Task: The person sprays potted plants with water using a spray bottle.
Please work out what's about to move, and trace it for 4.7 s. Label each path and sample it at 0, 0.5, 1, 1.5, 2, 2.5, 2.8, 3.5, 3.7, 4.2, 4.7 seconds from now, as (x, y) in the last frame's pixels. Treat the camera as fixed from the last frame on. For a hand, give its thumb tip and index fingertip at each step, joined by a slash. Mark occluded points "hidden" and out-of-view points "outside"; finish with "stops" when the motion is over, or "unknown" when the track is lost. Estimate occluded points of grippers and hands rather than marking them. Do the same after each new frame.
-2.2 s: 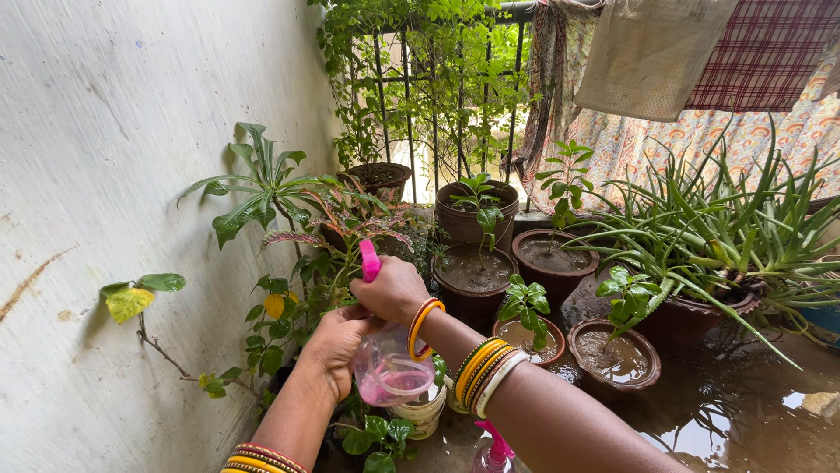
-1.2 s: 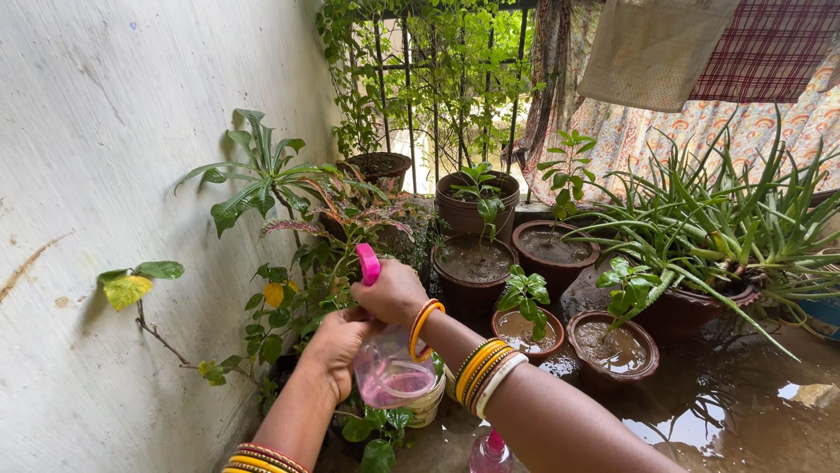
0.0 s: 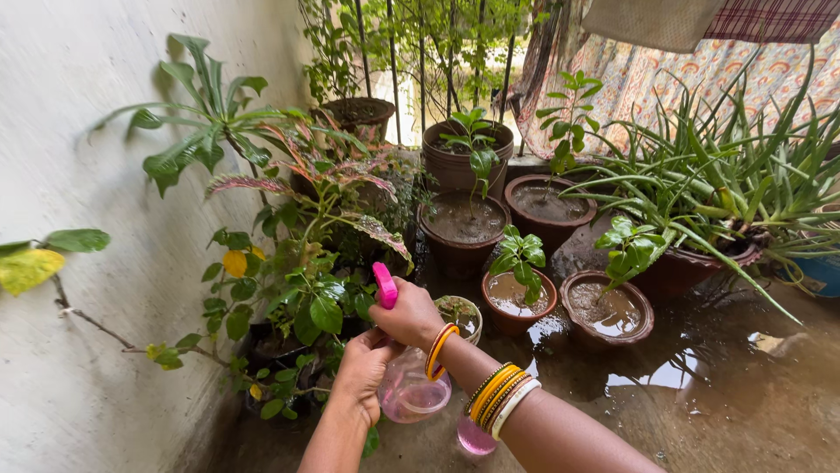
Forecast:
clear pink spray bottle with pink trigger: (411, 373) (423, 396) (438, 417) (441, 414) (477, 409) (526, 399) (525, 407) (482, 409) (480, 408) (486, 402) (505, 396)
left hand: (407, 340)/(407, 328) (419, 364)/(421, 352) (436, 383)/(439, 372) (442, 377)/(443, 375) (482, 369)/(482, 361) (531, 361)/(529, 357) (531, 371)/(527, 363) (485, 376)/(480, 369) (483, 375)/(479, 371) (489, 373)/(486, 364) (505, 362)/(502, 355)
right hand: (374, 308)/(383, 298) (390, 333)/(398, 327) (411, 346)/(422, 349) (409, 342)/(418, 341) (444, 340)/(450, 339) (490, 333)/(497, 339) (492, 340)/(502, 347) (454, 348)/(465, 357) (452, 346)/(467, 352) (458, 341)/(470, 347) (480, 328)/(490, 334)

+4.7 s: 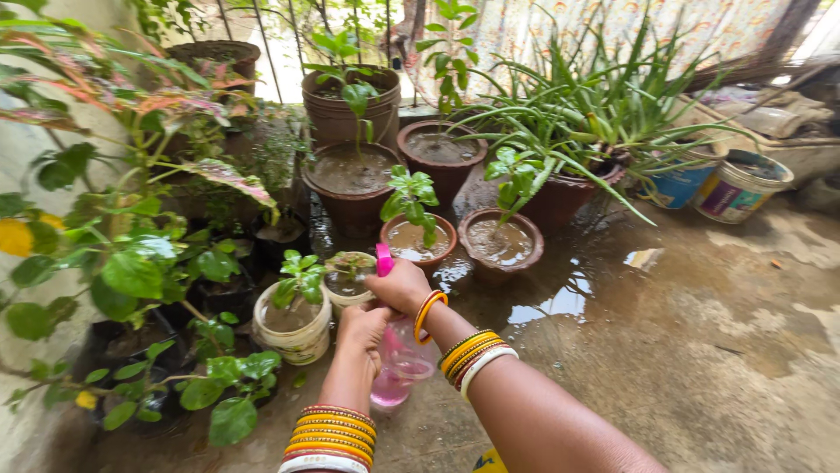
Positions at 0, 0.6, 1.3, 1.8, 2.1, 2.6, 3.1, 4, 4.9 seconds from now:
clear pink spray bottle with pink trigger: (403, 343) (449, 330) (440, 329) (433, 328) (433, 325) (432, 323) (447, 323) (481, 319) (435, 337)
left hand: (398, 310)/(396, 303) (451, 296)/(449, 285) (443, 294)/(440, 285) (434, 293)/(434, 285) (437, 293)/(433, 281) (434, 291)/(430, 277) (452, 289)/(449, 276) (491, 290)/(491, 271) (437, 300)/(439, 294)
right hand: (369, 280)/(382, 285) (423, 263)/(435, 259) (414, 263)/(429, 255) (407, 262)/(420, 257) (408, 260)/(420, 258) (405, 254)/(420, 250) (425, 254)/(440, 241) (465, 241)/(487, 234) (414, 264)/(428, 261)

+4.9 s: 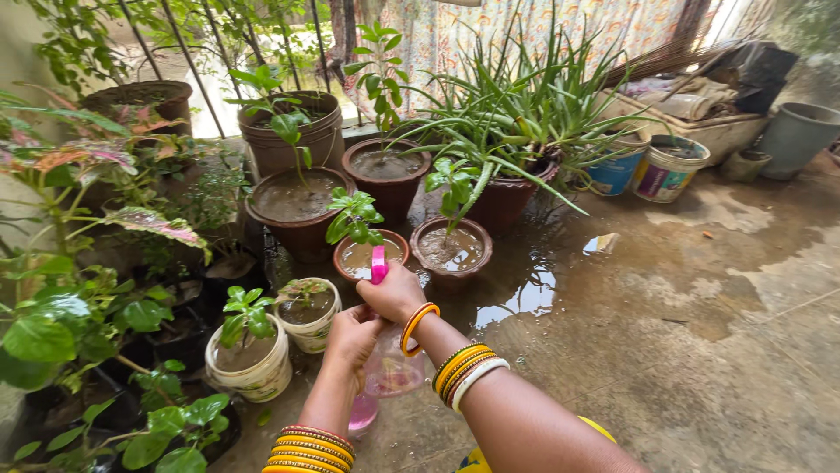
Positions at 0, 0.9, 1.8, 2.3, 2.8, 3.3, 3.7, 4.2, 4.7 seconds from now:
clear pink spray bottle with pink trigger: (392, 352) (355, 370) (327, 387) stops
left hand: (390, 315)/(392, 308) (352, 333)/(352, 322) (325, 349)/(324, 339) (321, 351)/(321, 342) (320, 351)/(322, 341) (320, 349)/(323, 339) stops
right hand: (363, 282)/(378, 277) (319, 305)/(331, 310) (291, 320)/(306, 321) (286, 321)/(299, 322) (286, 320)/(298, 321) (288, 317)/(304, 319) (287, 317)/(302, 319) (286, 315)/(298, 308) (288, 315)/(301, 315)

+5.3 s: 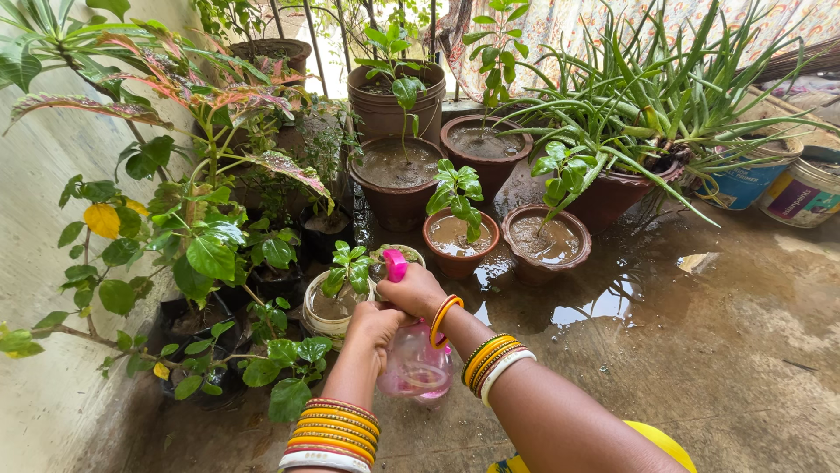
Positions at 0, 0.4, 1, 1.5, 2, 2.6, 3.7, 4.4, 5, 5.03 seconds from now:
clear pink spray bottle with pink trigger: (412, 355) (413, 356) (413, 358) (398, 356) (398, 355) (413, 355) (419, 354) (386, 362) stops
left hand: (417, 316)/(416, 303) (414, 319)/(412, 310) (415, 320)/(411, 313) (402, 319)/(402, 313) (397, 319)/(398, 315) (417, 316)/(417, 311) (423, 315)/(422, 304) (388, 325)/(386, 313) stops
right hand: (382, 286)/(390, 289) (380, 288)/(389, 295) (380, 293)/(388, 300) (367, 291)/(380, 296) (364, 290)/(378, 294) (382, 288)/(395, 294) (387, 287)/(401, 291) (350, 295)/(365, 299) (350, 299)/(358, 307) (350, 299)/(361, 306)

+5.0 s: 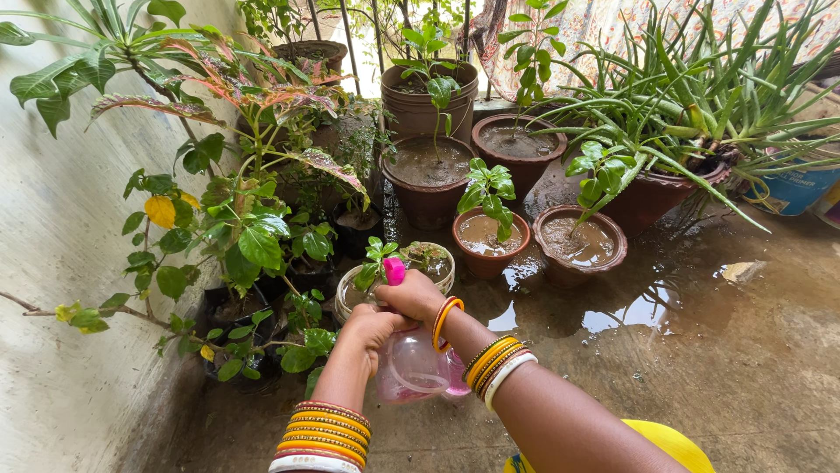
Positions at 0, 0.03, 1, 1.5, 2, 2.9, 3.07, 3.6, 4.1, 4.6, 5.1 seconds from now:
clear pink spray bottle with pink trigger: (411, 359) (411, 359) (415, 353) (426, 350) (432, 348) (458, 339) (461, 340) (454, 343) (447, 344) stops
left hand: (416, 324)/(411, 314) (415, 323)/(412, 313) (420, 319)/(420, 310) (431, 313)/(429, 309) (436, 313)/(436, 308) (464, 305)/(465, 296) (468, 306)/(467, 297) (454, 308)/(459, 305) stops
right hand: (379, 293)/(387, 301) (379, 293)/(389, 300) (384, 288)/(401, 294) (395, 284)/(406, 289) (403, 281)/(416, 288) (431, 273)/(439, 278) (434, 274)/(443, 278) (425, 282)/(430, 292) stops

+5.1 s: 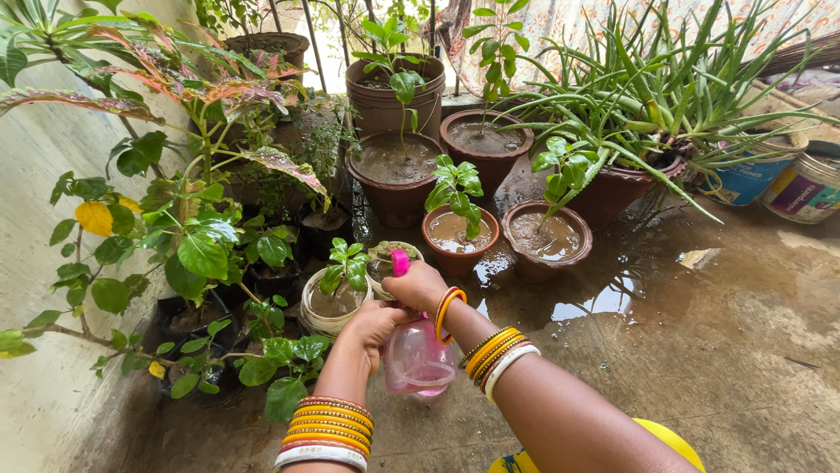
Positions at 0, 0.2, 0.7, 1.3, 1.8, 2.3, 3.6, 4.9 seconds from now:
clear pink spray bottle with pink trigger: (417, 349) (417, 351) (415, 349) (414, 350) (413, 351) (409, 351) (394, 356) (397, 350)
left hand: (418, 311)/(422, 308) (418, 311)/(422, 308) (418, 312)/(420, 306) (417, 312)/(419, 308) (412, 315)/(413, 309) (408, 315)/(408, 311) (392, 324)/(390, 317) (400, 318)/(397, 309)
right hand: (388, 285)/(400, 291) (387, 285)/(400, 291) (387, 282)/(402, 285) (385, 283)/(399, 286) (380, 285)/(397, 291) (378, 285)/(391, 288) (358, 292)/(369, 295) (368, 282)/(381, 289)

